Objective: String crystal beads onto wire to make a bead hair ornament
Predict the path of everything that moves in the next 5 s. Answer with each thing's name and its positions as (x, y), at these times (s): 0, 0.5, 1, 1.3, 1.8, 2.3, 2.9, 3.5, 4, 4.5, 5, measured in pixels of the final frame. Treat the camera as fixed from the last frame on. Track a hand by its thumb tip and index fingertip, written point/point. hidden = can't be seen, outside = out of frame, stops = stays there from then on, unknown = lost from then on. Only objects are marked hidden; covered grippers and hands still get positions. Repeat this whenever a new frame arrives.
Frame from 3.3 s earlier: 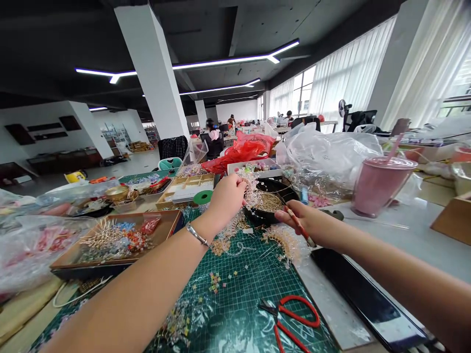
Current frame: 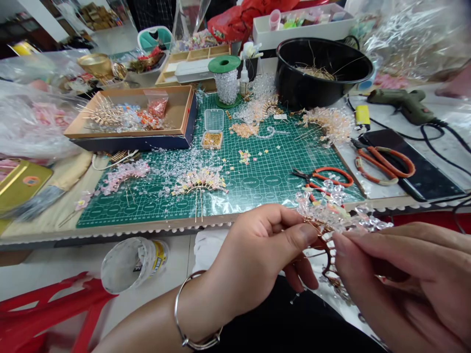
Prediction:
crystal bead hair ornament: (331, 220) (329, 216) (331, 216) (331, 216) (331, 215) (332, 214) (332, 214) (332, 212) (328, 209) (319, 204) (318, 208)
left hand: (319, 225)/(315, 241) (321, 223)/(314, 239) (322, 223)/(316, 240) (324, 223)/(316, 237) (324, 221)/(315, 238) (323, 222)/(313, 239) (323, 222)/(314, 239) (325, 221)/(320, 245) (320, 224)/(316, 251) (313, 222)/(310, 230) (309, 224)/(305, 234)
right hand: (332, 250)/(339, 253) (328, 243)/(336, 250) (329, 243)/(337, 256) (330, 244)/(340, 257) (331, 238)/(339, 255) (328, 239)/(338, 253) (329, 237)/(338, 251) (323, 243)/(334, 248) (323, 238)/(331, 236) (321, 229)/(306, 216) unknown

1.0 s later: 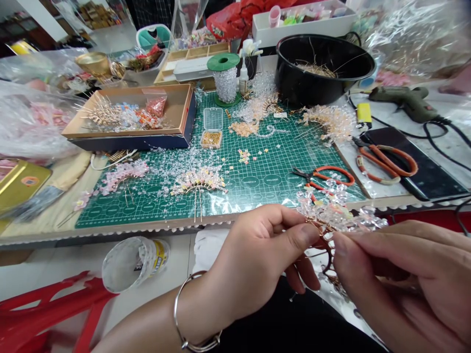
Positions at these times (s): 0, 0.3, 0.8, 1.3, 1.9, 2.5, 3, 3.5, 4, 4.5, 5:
crystal bead hair ornament: (333, 218) (333, 218) (333, 216) (334, 216) (334, 215) (334, 214) (329, 211) (320, 205) (319, 209) (374, 308) (403, 330)
left hand: (324, 225)/(317, 242) (325, 224)/(316, 239) (326, 223)/(316, 240) (324, 223)/(314, 241) (324, 224)/(315, 241) (327, 223)/(321, 247) (321, 226)/(317, 254) (314, 223)/(311, 232) (310, 226)/(306, 236) (345, 303)/(345, 305) (368, 321)/(371, 333)
right hand: (331, 245)/(339, 259) (332, 247)/(342, 259) (333, 241)/(341, 257) (330, 241)/(340, 256) (331, 239)/(340, 254) (324, 245)/(336, 250) (324, 240)/(332, 238) (322, 231)/(306, 217) unknown

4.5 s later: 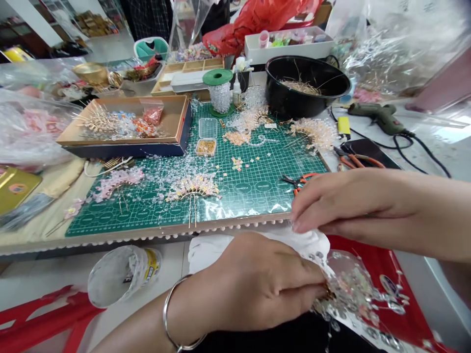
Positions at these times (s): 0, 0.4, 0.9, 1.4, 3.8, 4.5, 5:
crystal bead hair ornament: (347, 297) (367, 311) (378, 318) (343, 275) (324, 57) (334, 48) (331, 48)
red scissors with wrapped handle: (356, 162) (356, 162) (356, 162) (356, 162) hidden (358, 96) hidden
left hand: (324, 294)/(325, 298) (341, 307)/(346, 320) (354, 304)/(350, 322) (320, 260)/(318, 273) (308, 54)/(310, 61) (328, 49)/(322, 55) (328, 55)/(320, 62)
right hand: (331, 222)/(309, 234) (335, 275)/(323, 272) (345, 278)/(333, 272) (320, 242)/(324, 247) unknown

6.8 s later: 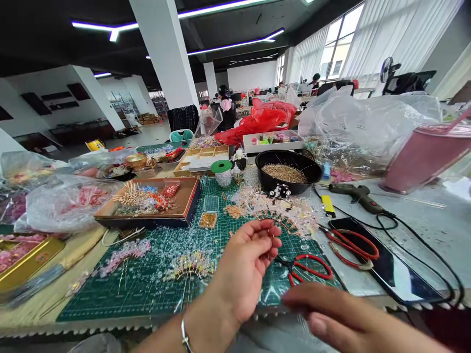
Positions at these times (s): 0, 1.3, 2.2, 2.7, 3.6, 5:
crystal bead hair ornament: (276, 213) (272, 206) (302, 228) (321, 242) (274, 190) (290, 170)
left hand: (273, 239)/(270, 225) (279, 247)/(285, 252) (266, 204)/(265, 198) (242, 177)/(239, 174) (260, 210)/(267, 208) unknown

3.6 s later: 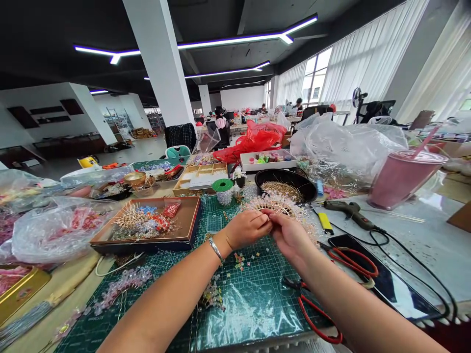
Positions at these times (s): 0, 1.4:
crystal bead hair ornament: (277, 210) (291, 192)
right hand: (270, 208)/(265, 207) (287, 191)/(282, 190)

